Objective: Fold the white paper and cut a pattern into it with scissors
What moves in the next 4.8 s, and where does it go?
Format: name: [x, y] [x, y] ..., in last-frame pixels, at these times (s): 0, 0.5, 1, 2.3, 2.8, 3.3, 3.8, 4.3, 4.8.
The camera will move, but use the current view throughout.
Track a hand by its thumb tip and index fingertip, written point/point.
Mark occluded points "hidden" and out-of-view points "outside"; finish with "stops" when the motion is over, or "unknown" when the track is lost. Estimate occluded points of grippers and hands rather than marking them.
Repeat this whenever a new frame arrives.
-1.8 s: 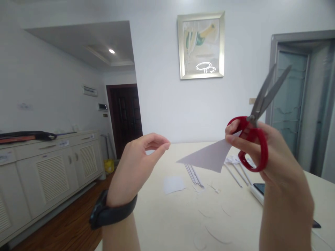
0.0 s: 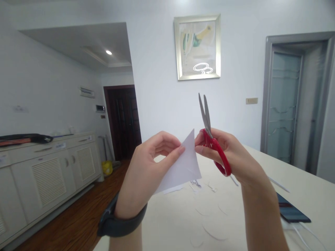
white folded paper triangle: [184, 167] [181, 158] [177, 151] [186, 152] [191, 142] [190, 140] [185, 141] [185, 140] [189, 142]
red-handled scissors: [210, 136] [205, 140] [210, 138] [215, 138] [213, 133] [214, 131] [215, 133] [216, 128] [217, 133]
left hand: [183, 148]/[181, 151] [176, 140]/[174, 143] [171, 137]/[173, 134] [182, 149]/[182, 130] [195, 154]/[184, 124] [181, 143]/[182, 133] [165, 139]/[180, 133] [183, 147]/[183, 144] [185, 144]/[187, 142]
right hand: [195, 151]/[199, 149] [192, 158]/[198, 155] [195, 163]/[200, 157] [198, 165]/[205, 155] [197, 151]/[201, 145] [197, 149]/[200, 145] [199, 149]/[206, 148] [198, 147]/[201, 146] [198, 148]/[203, 145]

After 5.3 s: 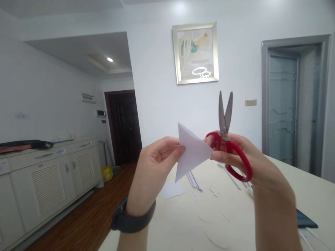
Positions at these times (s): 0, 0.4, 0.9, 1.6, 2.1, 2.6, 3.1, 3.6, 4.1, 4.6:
white folded paper triangle: [191, 151] [198, 151] [190, 159] [191, 159] [190, 153] [195, 148] [204, 160] [205, 160] [204, 158] [203, 161]
red-handled scissors: [224, 135] [221, 134] [226, 133] [223, 134] [226, 134] [230, 132] [219, 137] [224, 136] [226, 135] [218, 141]
left hand: [184, 147]/[187, 148] [192, 145]/[197, 144] [188, 152]/[202, 153] [181, 150]/[200, 154] [194, 148]/[195, 147] [195, 148]/[195, 158] [202, 155]/[195, 175] [203, 159]/[198, 172] [195, 151]/[199, 163] [198, 152]/[198, 158]
right hand: [207, 156]/[210, 153] [206, 150]/[210, 150] [208, 149]/[206, 147] [205, 150]/[210, 148] [207, 152]/[213, 148] [211, 151]/[216, 147] [206, 151]/[209, 150] [209, 149]/[212, 148] [210, 150]/[214, 149] [207, 153]/[211, 153]

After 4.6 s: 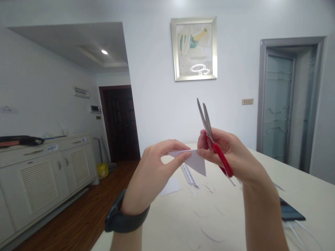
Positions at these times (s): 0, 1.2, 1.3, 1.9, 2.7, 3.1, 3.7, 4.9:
white folded paper triangle: [195, 160] [182, 146] [183, 145] [185, 146] [151, 124] [154, 124] [163, 125] [161, 126]
red-handled scissors: [210, 139] [211, 132] [212, 132] [216, 132] [193, 157] [193, 159] [190, 153] [189, 153]
left hand: [190, 151]/[191, 156] [189, 150]/[188, 148] [190, 151]/[189, 152] [191, 152]/[193, 149] [157, 130]/[158, 130] [159, 130]/[160, 131] [167, 130]/[167, 129] [166, 131]/[170, 133]
right hand: [200, 152]/[203, 151] [194, 151]/[200, 145] [194, 152]/[200, 145] [194, 149]/[199, 145] [204, 189]/[182, 171] [213, 178]/[186, 181] [215, 174]/[181, 174] [226, 168]/[183, 189]

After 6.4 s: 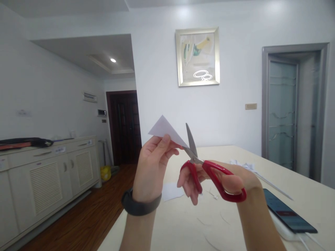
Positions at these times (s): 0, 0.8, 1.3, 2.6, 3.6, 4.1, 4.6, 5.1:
right hand: [249, 184]/[186, 195] [233, 183]/[190, 192] [232, 182]/[187, 192] [200, 182]/[187, 198] [211, 171]/[189, 196] [219, 179]/[191, 200] [217, 182]/[191, 204] [222, 169]/[192, 202]

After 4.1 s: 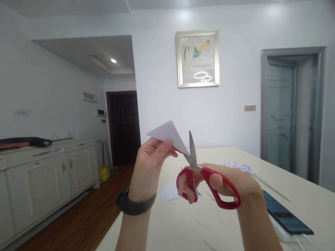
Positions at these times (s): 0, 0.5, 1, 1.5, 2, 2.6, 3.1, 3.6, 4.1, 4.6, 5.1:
red-handled scissors: [194, 166] [194, 166] [195, 163] [194, 158] [193, 160] [194, 160] [195, 160] [191, 165] [193, 169] [194, 167] [194, 167]
right hand: [215, 180]/[189, 201] [213, 183]/[189, 205] [219, 171]/[190, 203] [196, 167]/[183, 192] [193, 169]/[188, 200] [192, 167]/[187, 200] [193, 176]/[197, 198] [194, 186]/[195, 202] [202, 185]/[197, 205] [202, 179]/[190, 207] [201, 177]/[190, 206]

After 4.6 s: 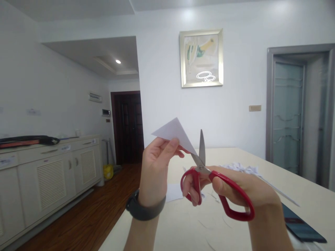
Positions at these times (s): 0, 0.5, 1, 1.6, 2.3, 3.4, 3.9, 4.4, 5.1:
white folded paper triangle: [175, 132] [176, 132] [175, 132] [172, 131] [173, 132] [176, 131] [177, 137] [177, 142] [173, 138]
left hand: [178, 139]/[182, 145] [179, 140]/[182, 146] [177, 140]/[182, 148] [175, 138]/[182, 145] [175, 139]/[180, 148] [178, 139]/[183, 145] [166, 135]/[171, 135] [167, 135]/[168, 137] [162, 132]/[164, 134]
right hand: [213, 180]/[199, 210] [211, 179]/[198, 208] [224, 185]/[194, 201] [222, 179]/[207, 216] [221, 179]/[213, 213] [233, 168]/[215, 217] [219, 181]/[219, 218] [224, 184]/[206, 210] [260, 228]/[189, 195]

